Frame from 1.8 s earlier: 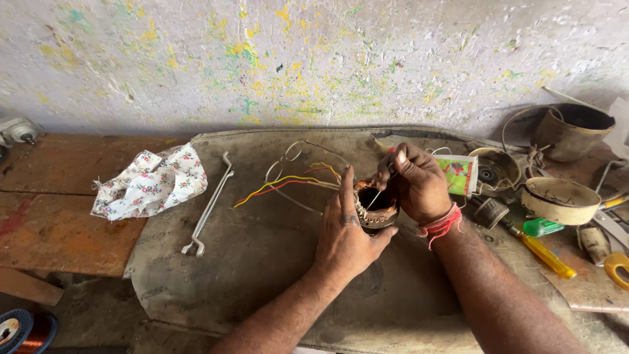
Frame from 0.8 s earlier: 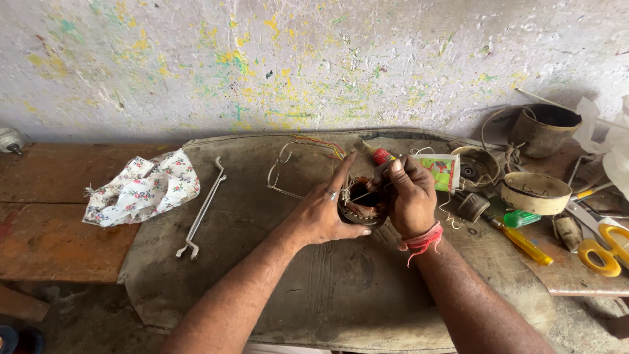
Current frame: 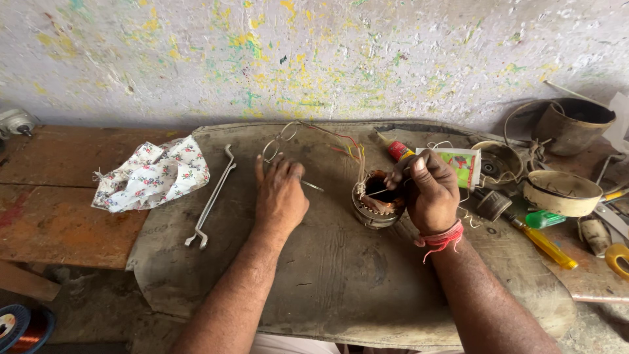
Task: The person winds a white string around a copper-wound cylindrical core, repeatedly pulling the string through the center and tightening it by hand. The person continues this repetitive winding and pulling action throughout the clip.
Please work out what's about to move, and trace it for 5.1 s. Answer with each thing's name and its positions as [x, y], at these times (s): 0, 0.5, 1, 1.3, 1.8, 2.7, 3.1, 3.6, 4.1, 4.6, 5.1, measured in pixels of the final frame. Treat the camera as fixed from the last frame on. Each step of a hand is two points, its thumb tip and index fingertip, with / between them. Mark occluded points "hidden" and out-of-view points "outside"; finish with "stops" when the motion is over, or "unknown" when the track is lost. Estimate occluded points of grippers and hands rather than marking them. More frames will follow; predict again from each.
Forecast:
white string: [378, 192] [378, 195] [379, 197] [379, 198] [380, 198] [389, 187] [407, 253] [430, 267] [423, 283] [381, 283] [403, 270]
left hand: [291, 182]/[300, 171] [296, 177]/[300, 167] [293, 177]/[298, 170] [295, 178]/[299, 171] [298, 179]/[302, 173] [312, 185]/[317, 176] [383, 274]/[391, 260] [388, 346]/[400, 322] [369, 279]/[370, 261] [361, 221]/[363, 224] [352, 206]/[341, 172]
right hand: [418, 160]/[413, 172] [417, 158]/[409, 172] [418, 155]/[412, 170] [420, 154]/[412, 171] [421, 157]/[412, 172] [402, 161]/[398, 169] [445, 217]/[450, 217] [530, 37]/[531, 67] [407, 165]/[410, 155] [369, 237]/[374, 223] [423, 213]/[421, 209]

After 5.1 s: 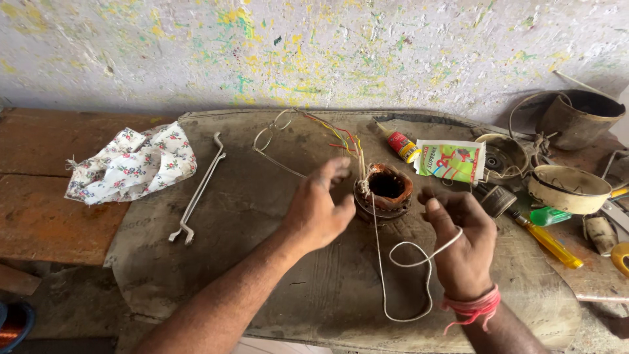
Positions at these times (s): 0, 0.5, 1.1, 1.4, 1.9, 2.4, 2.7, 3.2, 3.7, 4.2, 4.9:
copper-wound cylindrical motor core: [383, 193] [388, 191] [375, 171] [369, 168] stops
white string: [408, 265] [412, 262] [398, 243] [392, 245] [383, 244] [380, 243] [381, 242] [375, 239] [374, 241] [385, 242] [384, 236]
left hand: [352, 194]/[341, 157] [390, 225]/[365, 132] [382, 198]/[350, 119] [350, 194]/[343, 145] [357, 214]/[349, 213] [355, 212]/[344, 215] [356, 214]/[346, 216] [360, 213]/[363, 184] [361, 215]/[371, 188] [363, 215]/[370, 193] [365, 221]/[372, 205]
right hand: [430, 203]/[428, 198] [429, 204]/[418, 203] [414, 173]/[407, 170] [407, 219]/[409, 217] [393, 225]/[395, 227] [391, 224]/[393, 226] [392, 221]/[393, 221] [373, 201]/[382, 193] [382, 210]/[377, 198] [380, 163]/[374, 148] [426, 98]/[423, 100]

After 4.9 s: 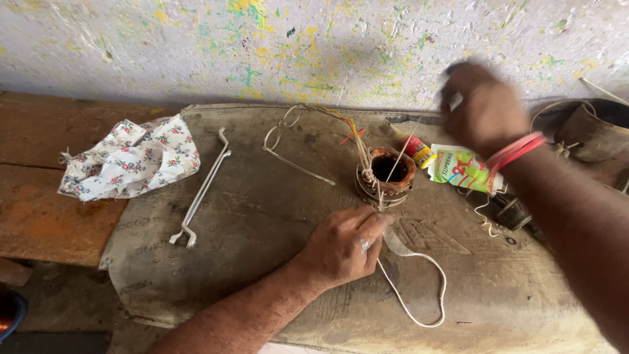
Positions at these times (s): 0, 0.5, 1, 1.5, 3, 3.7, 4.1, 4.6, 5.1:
white string: [399, 249] [396, 257] [403, 220] [406, 221] [399, 160] [401, 157] [443, 130] [394, 158] [409, 153]
left hand: [380, 233]/[389, 217] [383, 241]/[400, 222] [373, 186]/[381, 166] [373, 190]/[380, 179] [383, 191]/[377, 181] [383, 190]/[378, 180] [385, 187]/[379, 178] [431, 98]/[428, 105] [421, 84]/[424, 74]
right hand: [451, 102]/[448, 104] [404, 210]/[391, 188] [409, 177]/[414, 170] [403, 190]/[404, 189] [436, 83]/[436, 59] [433, 117]/[428, 117] [519, 66]/[517, 74] [505, 75]/[504, 75] [413, 146]/[400, 150]

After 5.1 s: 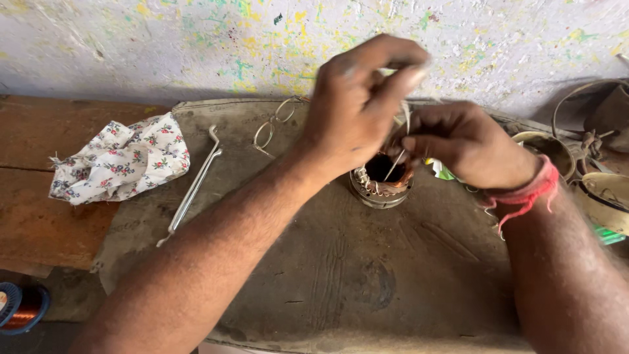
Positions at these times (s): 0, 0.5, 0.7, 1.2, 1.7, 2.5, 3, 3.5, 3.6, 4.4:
white string: [402, 150] [394, 169] [394, 173] [395, 175] [395, 167] [406, 169] [414, 164] [423, 190] [432, 184] [399, 224]
left hand: [410, 74]/[413, 61] [386, 220]/[383, 177] [389, 216]/[382, 179] [384, 211]/[381, 181] [408, 213]/[358, 128] [409, 209]/[380, 114] [403, 204]/[379, 105] [403, 226]/[408, 184] [391, 237]/[396, 208] [369, 238]/[372, 212]
right hand: [408, 143]/[395, 147] [404, 109]/[402, 122] [395, 115]/[396, 131] [393, 117]/[396, 132] [415, 106]/[410, 118] [420, 122]/[414, 132] [427, 130]/[418, 135] [483, 142]/[447, 97] [536, 96]/[516, 45] [434, 170]/[417, 180]

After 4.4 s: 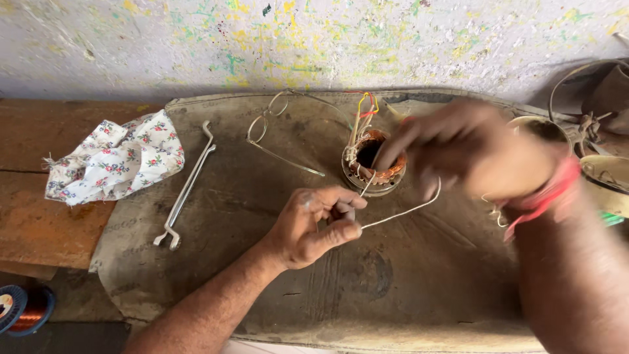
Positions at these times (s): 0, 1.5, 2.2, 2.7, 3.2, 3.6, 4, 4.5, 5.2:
white string: [391, 217] [348, 227] [379, 218] [377, 218] [375, 218] [373, 220] [377, 218] [391, 211] [389, 208]
left hand: [361, 232]/[365, 205] [345, 202]/[349, 214] [349, 205]/[350, 210] [351, 204]/[350, 203] [351, 205]/[351, 204] stops
right hand: [426, 161]/[408, 172] [359, 237]/[360, 209] [411, 221]/[426, 222] [396, 226]/[408, 226] [395, 217]/[403, 216] [388, 210]/[393, 204] [384, 213]/[388, 190] [382, 160]/[371, 162] [428, 96]/[430, 101]

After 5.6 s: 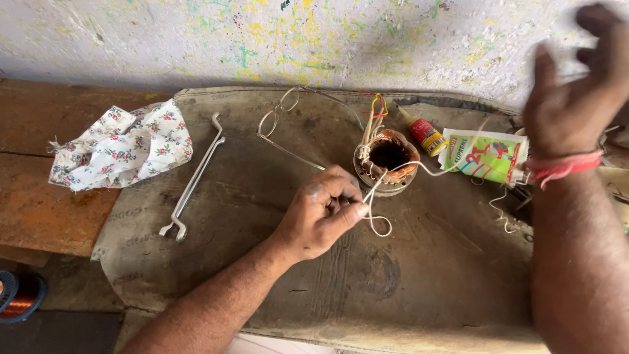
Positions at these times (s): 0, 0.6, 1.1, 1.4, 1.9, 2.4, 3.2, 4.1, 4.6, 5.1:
white string: [382, 189] [380, 196] [378, 200] [375, 209] [373, 209] [374, 209] [390, 191] [450, 205] [427, 215] [414, 188]
left hand: [363, 208]/[357, 207] [378, 166]/[380, 158] [374, 177]/[377, 168] [373, 181]/[377, 174] [381, 183]/[375, 175] [384, 183]/[374, 175] [382, 183]/[374, 173] [429, 231]/[439, 217] [419, 217]/[433, 206] [386, 179]/[387, 171]
right hand: [546, 63]/[568, 32] [402, 155]/[398, 145] [403, 179]/[395, 178] [398, 212]/[387, 202] [401, 229]/[396, 217] [407, 172]/[397, 165] [406, 166]/[393, 161] [482, 162]/[468, 184] [422, 164]/[418, 178] [439, 105]/[421, 137]

